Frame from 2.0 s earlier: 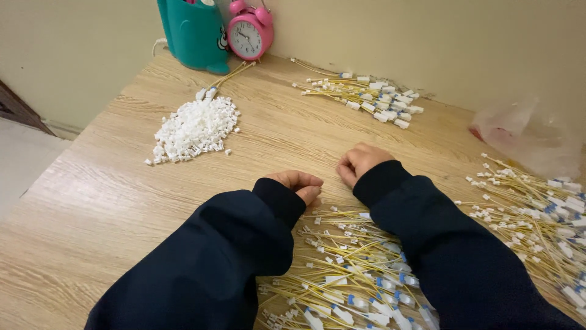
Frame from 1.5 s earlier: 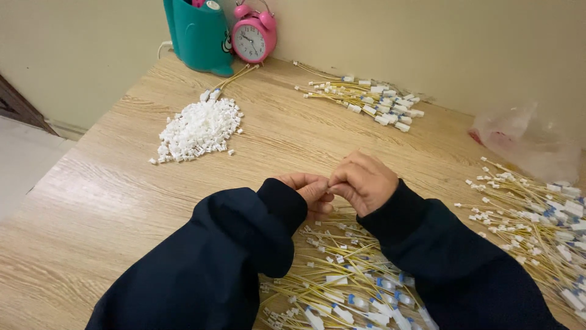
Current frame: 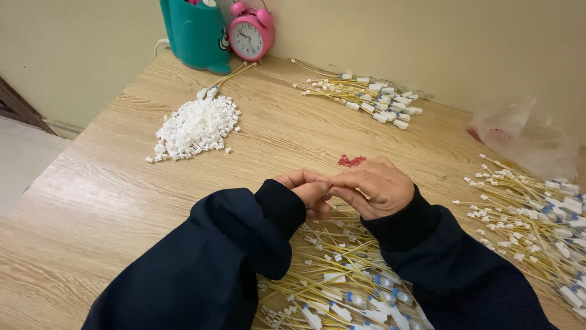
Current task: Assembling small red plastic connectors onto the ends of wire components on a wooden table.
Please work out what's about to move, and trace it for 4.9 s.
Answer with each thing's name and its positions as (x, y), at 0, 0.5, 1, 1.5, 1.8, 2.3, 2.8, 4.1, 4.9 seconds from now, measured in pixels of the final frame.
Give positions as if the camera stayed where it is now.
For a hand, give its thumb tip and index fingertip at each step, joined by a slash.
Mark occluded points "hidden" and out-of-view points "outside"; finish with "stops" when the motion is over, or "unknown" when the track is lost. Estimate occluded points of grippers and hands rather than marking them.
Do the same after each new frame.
yellow wire with white plugs: (341, 202) (342, 204) (341, 202) (341, 201) (341, 202) (344, 201) (360, 193) stops
left hand: (327, 186)/(328, 182) (330, 193)/(329, 192) (329, 190)/(329, 190) (326, 187)/(325, 185) (329, 189)/(328, 189) (329, 193)/(328, 190) (322, 180)/(319, 170) (325, 180)/(327, 175) (325, 179)/(329, 185)

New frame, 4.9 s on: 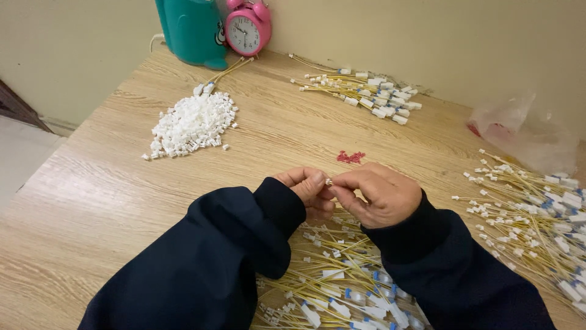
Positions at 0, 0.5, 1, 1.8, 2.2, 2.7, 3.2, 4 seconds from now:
right hand: (332, 184)/(329, 183) (335, 187)/(331, 183) (335, 190)/(326, 182) (332, 183)/(332, 177) (331, 186)/(336, 172) (331, 184)/(332, 177) (335, 185)/(330, 183) (337, 183)/(332, 176)

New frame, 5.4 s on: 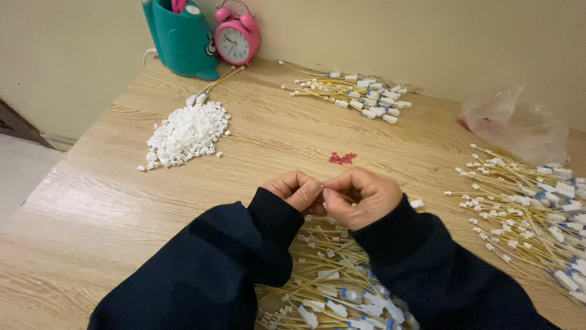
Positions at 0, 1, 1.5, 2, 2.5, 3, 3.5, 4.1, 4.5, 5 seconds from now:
yellow wire with white plugs: (353, 198) (335, 205) stops
yellow wire with white and blue plug: (320, 94) (320, 94) (320, 94) (315, 90) (319, 102) (348, 137) (354, 182) (346, 174) (341, 193) (333, 187)
left hand: (319, 183)/(320, 191) (254, 178)/(257, 157) (277, 195)/(282, 188) (296, 222)/(306, 215) (281, 188)/(288, 179) (276, 155)/(274, 149) (292, 167)/(301, 162) (294, 168)/(298, 167) (301, 185)/(305, 179) (301, 185)/(298, 180)
right hand: (325, 193)/(326, 183) (359, 198)/(355, 191) (367, 121)/(362, 116) (344, 102)/(351, 107) (347, 116)/(350, 107) (396, 152)/(394, 147) (401, 178)/(397, 170) (404, 179)/(399, 166) (379, 186)/(376, 176) (357, 168)/(356, 160)

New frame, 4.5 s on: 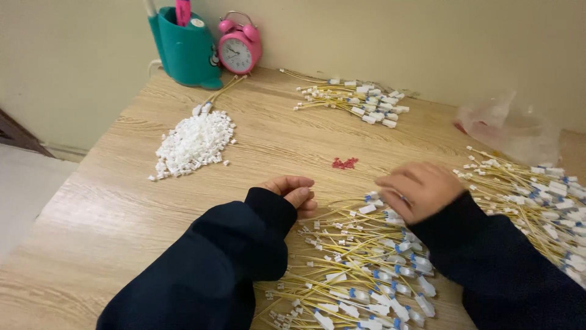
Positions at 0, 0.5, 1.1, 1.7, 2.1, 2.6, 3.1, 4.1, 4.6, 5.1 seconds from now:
yellow wire with white and blue plug: (348, 199) (341, 195) (342, 193) (343, 195) (346, 195) (348, 195) (320, 196) (338, 192) stops
small red plastic connector: hidden hidden hidden (351, 162) (352, 159) (344, 160) (335, 166) (309, 183) stops
left hand: (307, 191)/(310, 184) (307, 191)/(304, 185) (303, 188)/(300, 177) (303, 190)/(304, 184) (306, 194)/(309, 190) (309, 195)/(311, 189) (313, 190)/(314, 189) (305, 182)/(310, 186) stops
right hand: (382, 191)/(379, 181) (359, 172)/(358, 165) (352, 168)/(357, 164) (354, 164)/(358, 162) (352, 162)/(354, 154) (347, 164)/(347, 155) (320, 189)/(311, 171) (317, 186)/(311, 184) stops

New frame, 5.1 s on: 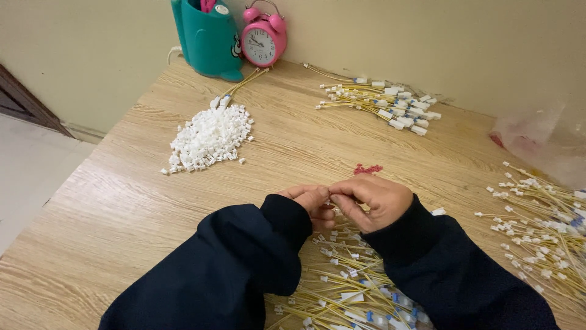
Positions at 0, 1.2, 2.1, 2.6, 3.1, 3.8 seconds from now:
yellow wire with white and blue plug: (362, 206) (343, 206) (344, 213) (345, 217) (344, 215) (363, 203)
left hand: (325, 191)/(326, 194) (325, 191)/(330, 189) (329, 192)/(330, 198) (326, 196)/(329, 200) (326, 196)/(329, 198) (315, 188)/(312, 175)

